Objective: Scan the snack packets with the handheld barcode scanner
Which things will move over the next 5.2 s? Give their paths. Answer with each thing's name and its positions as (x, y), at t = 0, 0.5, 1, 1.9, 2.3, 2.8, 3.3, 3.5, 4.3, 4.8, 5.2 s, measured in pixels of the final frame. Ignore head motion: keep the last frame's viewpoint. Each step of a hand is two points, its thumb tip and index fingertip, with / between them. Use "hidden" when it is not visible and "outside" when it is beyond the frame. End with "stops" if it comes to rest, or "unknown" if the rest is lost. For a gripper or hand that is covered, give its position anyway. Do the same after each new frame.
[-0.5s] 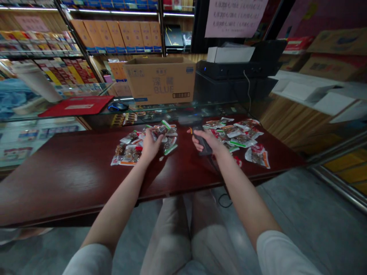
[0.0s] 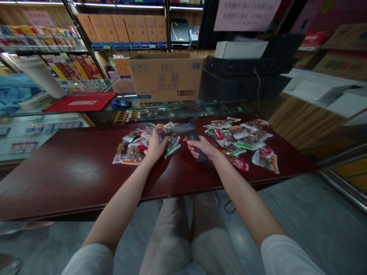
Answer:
black handheld barcode scanner: (192, 137) (194, 135) (228, 122) (236, 120) (226, 124) (221, 128) (213, 130) (211, 131) (207, 134) (225, 123) (239, 118)
green-edged clear snack packet: hidden hidden (214, 129) (210, 126) (195, 139) (190, 131) (185, 127) (187, 126) (181, 123) hidden hidden
left hand: (167, 137)/(162, 130) (168, 138)/(163, 129) (168, 138)/(168, 133) (205, 133)/(204, 129) (193, 139)/(189, 135) (189, 135)/(186, 124) (187, 135)/(187, 124) (185, 136)/(188, 119) (181, 133)/(181, 115) (174, 129)/(170, 120) (182, 133)/(177, 129)
right hand: (187, 142)/(185, 140) (190, 139)/(187, 138) (225, 120)/(220, 121) (234, 117)/(228, 118) (223, 121)/(217, 123) (218, 127)/(213, 128) (211, 133)/(206, 133) (209, 134)/(205, 134) (203, 140)/(201, 138) (221, 124)/(217, 123) (237, 117)/(232, 118)

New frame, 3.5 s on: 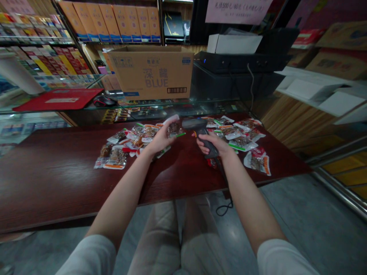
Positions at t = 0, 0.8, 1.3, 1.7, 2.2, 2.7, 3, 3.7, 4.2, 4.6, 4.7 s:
black handheld barcode scanner: (201, 133) (196, 135) (216, 124) (230, 118) (233, 119) (213, 126) (205, 128) (196, 134) (197, 133) (202, 130) (204, 129)
green-edged clear snack packet: hidden hidden (205, 133) (205, 133) (207, 132) (180, 121) (173, 122) (172, 123) (173, 124) (169, 136) (169, 139)
left hand: (175, 137)/(177, 119) (171, 134)/(170, 115) (162, 130)/(158, 120) (171, 134)/(166, 130) (205, 137)/(200, 133) (178, 125)/(173, 118) (169, 129)/(168, 119) (169, 133)/(173, 119) (170, 133)/(173, 120) (160, 129)/(159, 117) (159, 127)/(158, 115)
right hand: (198, 136)/(195, 136) (192, 142)/(190, 139) (211, 125)/(207, 124) (227, 117)/(223, 118) (231, 116)/(226, 115) (209, 126)/(204, 125) (200, 133)/(197, 132) (191, 142)/(190, 138) (192, 142)/(191, 138) (197, 136)/(194, 133) (199, 135)/(195, 132)

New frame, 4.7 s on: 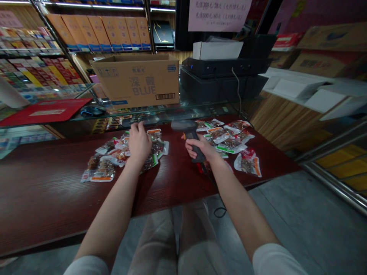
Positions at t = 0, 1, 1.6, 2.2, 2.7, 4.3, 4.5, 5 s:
black handheld barcode scanner: (191, 134) (226, 119) (213, 125) (195, 133) (193, 133) hidden (215, 120) (188, 134)
red snack packet: hidden (204, 139) (192, 127) (166, 126) (166, 126) (153, 135) (153, 135) hidden
red snack packet: (204, 167) (204, 167) (204, 167) (204, 167) (204, 167) (185, 166) (176, 151) (157, 129)
left hand: (148, 135)/(147, 123) (199, 141)/(198, 135) (183, 138)/(181, 131) (164, 137)/(160, 131) (164, 138)/(162, 133) (180, 156)/(184, 153) (171, 141)/(174, 138) (156, 130)/(154, 126)
right hand: (186, 141)/(184, 138) (222, 120)/(215, 115) (208, 126)/(204, 126) (189, 137)/(187, 135) (187, 139)/(186, 137) unknown

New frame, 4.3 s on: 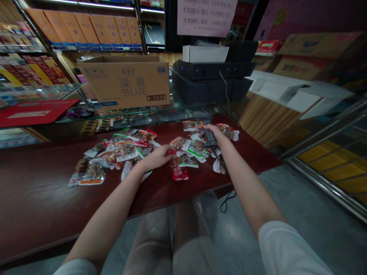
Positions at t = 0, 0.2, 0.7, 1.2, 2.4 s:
black handheld barcode scanner: hidden (204, 120) (179, 134) (177, 137) (193, 130)
red snack packet: (177, 166) (167, 151) (148, 130) (150, 130) (140, 145)
left hand: (172, 156)/(176, 152) (163, 141)/(165, 138) (147, 130)/(146, 127) (151, 132)/(151, 128) (179, 150)/(179, 144)

